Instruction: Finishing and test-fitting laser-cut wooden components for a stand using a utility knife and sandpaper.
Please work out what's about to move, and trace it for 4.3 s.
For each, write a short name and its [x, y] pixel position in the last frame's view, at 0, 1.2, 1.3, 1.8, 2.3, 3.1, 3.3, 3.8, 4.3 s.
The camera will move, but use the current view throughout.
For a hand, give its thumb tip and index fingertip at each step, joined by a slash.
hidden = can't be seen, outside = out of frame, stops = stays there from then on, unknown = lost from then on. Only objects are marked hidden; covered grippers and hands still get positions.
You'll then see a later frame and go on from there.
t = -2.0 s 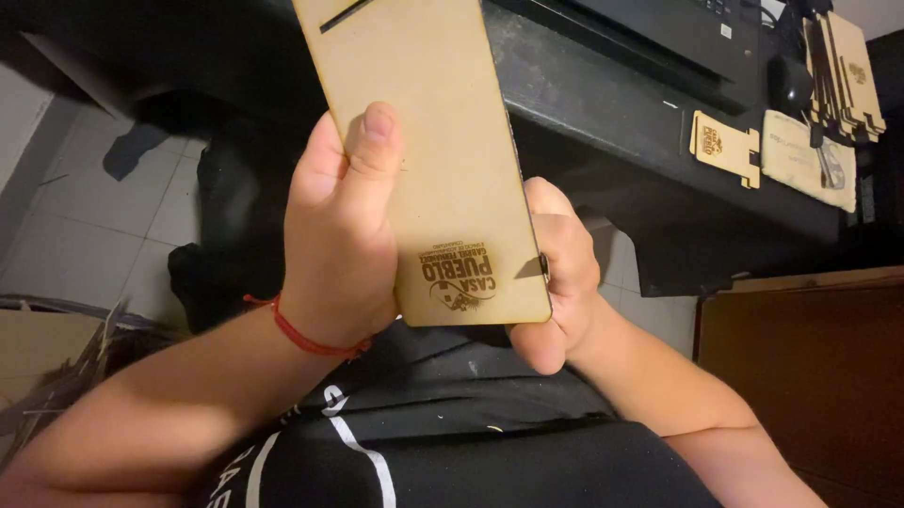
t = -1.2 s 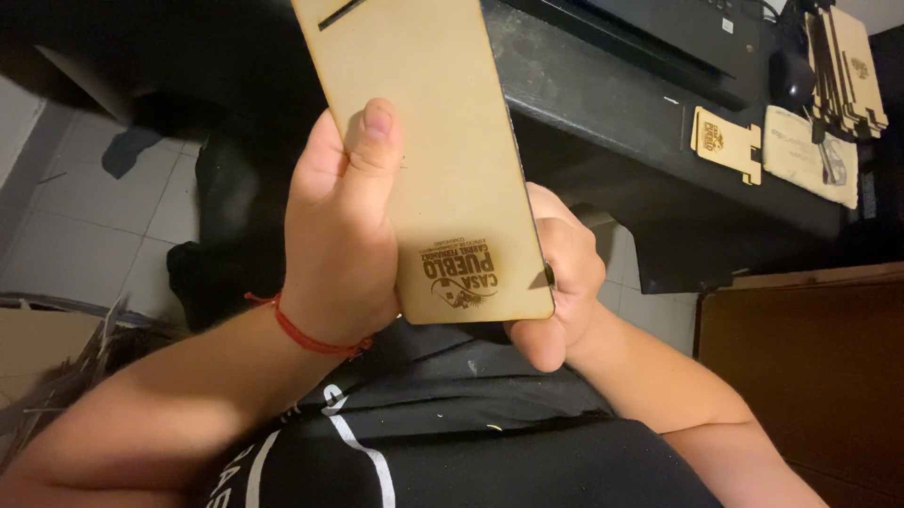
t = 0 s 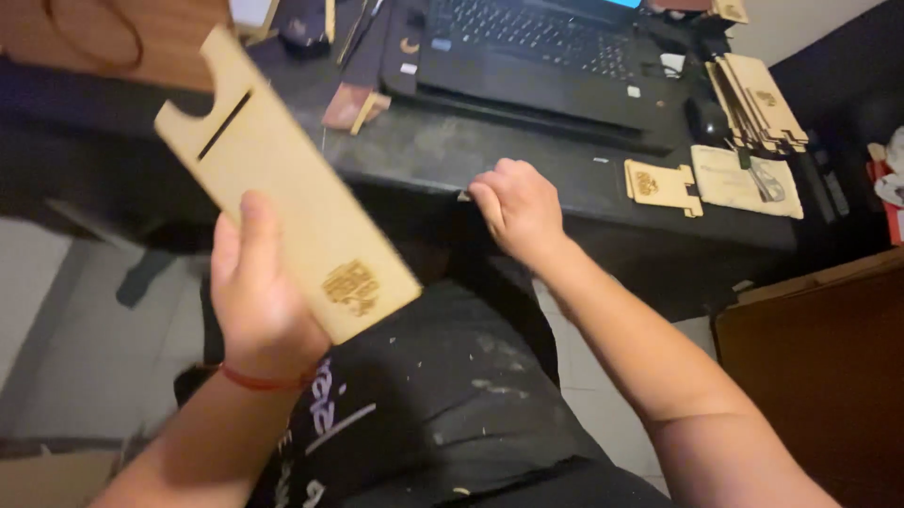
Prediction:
large slotted wooden panel: [290, 198] [330, 103] [332, 105] [330, 114] [330, 118] [332, 125] stops
yellow utility knife: [472, 195] [539, 145] stops
black computer mouse: [705, 119] [705, 94] [703, 95] [699, 101] [699, 93] stops
left hand: [247, 203]/[277, 179] [323, 99]/[323, 98] [327, 101]/[326, 97] [325, 111]/[323, 105] [325, 118]/[326, 116] [324, 125]/[327, 127] [323, 129]/[325, 131] [325, 123]/[326, 124] [324, 125]/[327, 122]
right hand: [477, 184]/[480, 201] [692, 110]/[706, 89] [689, 107]/[702, 91] [688, 113]/[700, 94] [688, 106]/[701, 89] [685, 109]/[700, 92] [687, 107]/[701, 93] [690, 102]/[709, 89] [689, 102]/[713, 89]

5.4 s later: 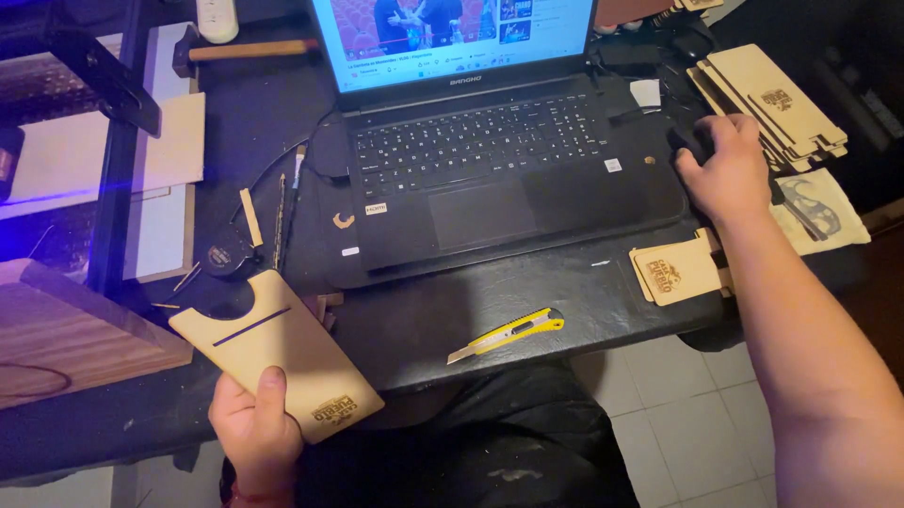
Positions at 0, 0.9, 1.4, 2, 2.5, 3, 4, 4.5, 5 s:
large slotted wooden panel: [280, 357] [283, 357] [288, 351] [446, 352] [449, 379] outside outside outside outside
yellow utility knife: [510, 333] [510, 333] [510, 333] [510, 333] [510, 333] [501, 321] [427, 405] outside [436, 387]
black computer mouse: [692, 141] [692, 143] [699, 141] [703, 156] stops
left hand: [273, 369]/[275, 356] [273, 369]/[276, 355] [276, 362]/[275, 343] [400, 430]/[388, 350] [446, 496]/[416, 463] outside outside outside outside
right hand: [679, 151]/[702, 124] [681, 150]/[700, 126] [689, 142]/[707, 120] [480, 319]/[455, 298] [506, 343]/[478, 324] [507, 339]/[505, 324] [434, 470]/[430, 439] outside [460, 450]/[442, 420]

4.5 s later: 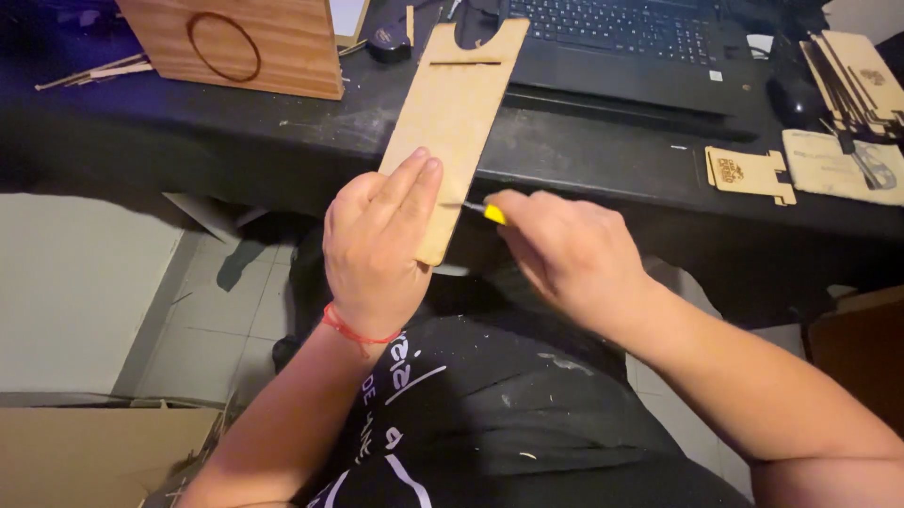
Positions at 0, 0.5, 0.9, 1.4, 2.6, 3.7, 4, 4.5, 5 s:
large slotted wooden panel: [449, 138] [456, 149] [458, 148] [463, 150] [464, 149] [510, 232] [520, 187] [423, 173] [393, 137]
yellow utility knife: [496, 214] [562, 86] [571, 83] [523, 137] [598, 89] [594, 210] [695, 196] [537, 316] [618, 148]
left hand: [436, 193]/[435, 167] [421, 204]/[446, 181] [430, 197]/[445, 177] [443, 212]/[448, 176] [426, 210]/[449, 191] [455, 237]/[476, 215] [366, 214]/[386, 222] [378, 164]/[436, 110] [292, 122]/[416, 61]
right hand: [506, 226]/[499, 205] [575, 108]/[571, 82] [582, 105]/[578, 81] [535, 163]/[520, 124] [600, 111]/[591, 75] [551, 215]/[554, 210] [634, 190]/[640, 183] [534, 307]/[499, 280] [605, 157]/[613, 137]

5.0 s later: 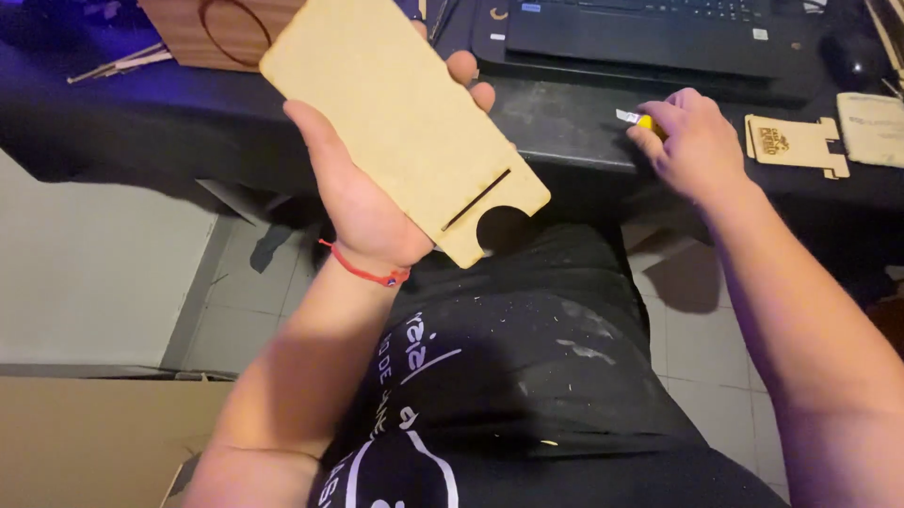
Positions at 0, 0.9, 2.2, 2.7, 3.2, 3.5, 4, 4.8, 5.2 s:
large slotted wooden panel: [395, 120] [301, 75] [461, 269] [409, 229] [314, 161] [407, 134] [442, 57] [438, 17] [471, 17]
yellow utility knife: [647, 123] [665, 119] stops
small engraved wooden piece with tabs: [794, 144] [794, 144] [794, 144] [794, 144] [794, 144] [794, 144] [783, 152] [554, 131] [558, 136]
left hand: [292, 109]/[418, 39] [192, 83]/outside [424, 288]/[435, 285] [362, 276]/[353, 264] [427, 212]/[399, 192] [409, 128]/[434, 116] [389, 78]/[478, 46] [431, 45]/outside [460, 77]/[516, 27]
right hand: [632, 133]/[642, 111] [609, 333]/[572, 310] [498, 195]/[491, 217] [478, 211]/[491, 236] [511, 211]/[500, 191] [770, 164]/[775, 125] [813, 187]/[806, 122] [585, 171]/[571, 90] [584, 178]/[575, 100]

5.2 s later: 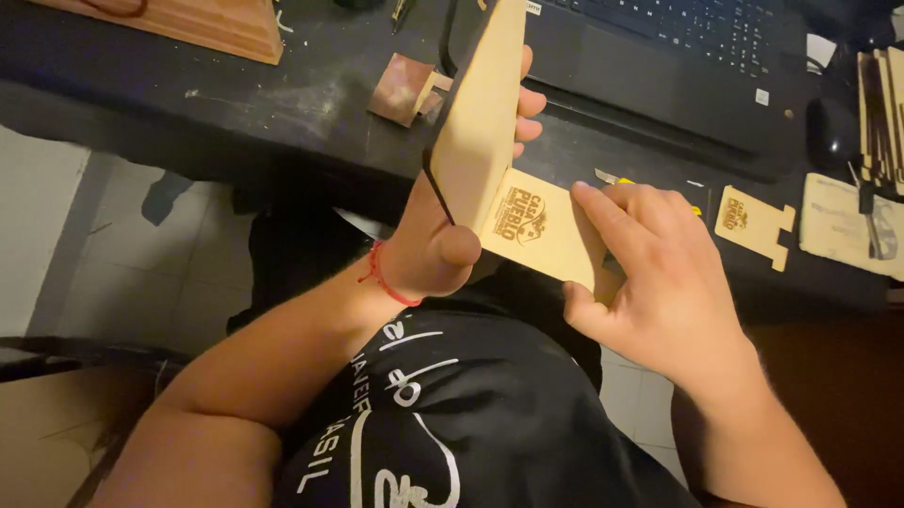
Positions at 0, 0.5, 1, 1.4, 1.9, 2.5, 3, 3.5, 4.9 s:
large slotted wooden panel: [477, 120] [463, 130] [503, 116] [501, 119] [506, 126] [421, 117] [472, 133] [525, 164] [751, 153]
small engraved wooden piece with tabs: [551, 230] [539, 239] [550, 241] [554, 238] [565, 241] [773, 228] [771, 224] [756, 222] [776, 224]
left hand: [456, 249]/[533, 120] [431, 255]/[505, 106] [466, 222]/[543, 134] [467, 223]/[542, 148] [474, 222]/[546, 99] [438, 149]/[447, 90] [461, 195]/[495, 111] [442, 125]/[594, 154] [597, 207]/[601, 196]
right hand: [572, 287]/[580, 193] [557, 296]/[565, 195] [546, 299]/[550, 195] [551, 294]/[558, 195] [557, 293]/[560, 203] [744, 277]/[761, 204] [753, 256]/[760, 196] [740, 253]/[752, 197] [803, 159]/[777, 123]

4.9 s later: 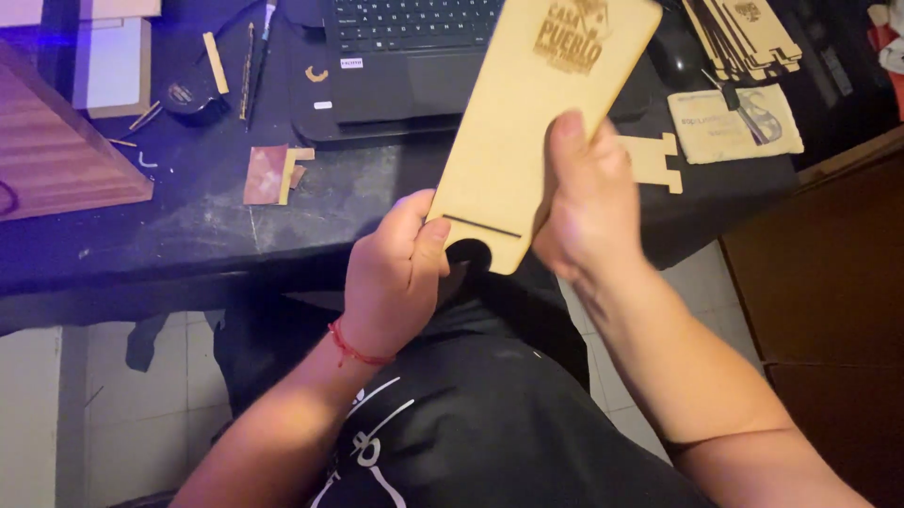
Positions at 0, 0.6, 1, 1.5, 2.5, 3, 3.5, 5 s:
large slotted wooden panel: [534, 127] [412, 206] [374, 225] [509, 244] [547, 162] [473, 240] [248, 323] [199, 340]
reddish sandpaper with wood scrap: [275, 175] [275, 175] [275, 175] [275, 175] [275, 175] [275, 175] [275, 175] [246, 190]
left hand: [438, 220]/[448, 206] [385, 225]/[396, 208] [408, 289]/[443, 238] [519, 356]/[444, 205] [442, 266]/[397, 156] [475, 299]/[427, 185] [254, 330]/[252, 321] [180, 344]/[192, 322]
right hand: [560, 120]/[547, 93] [442, 244]/[445, 273] [461, 259]/[488, 300] [547, 262]/[505, 162] [670, 136]/[623, 68] [500, 232]/[461, 188] [321, 190]/[292, 165] [291, 194]/[265, 168]

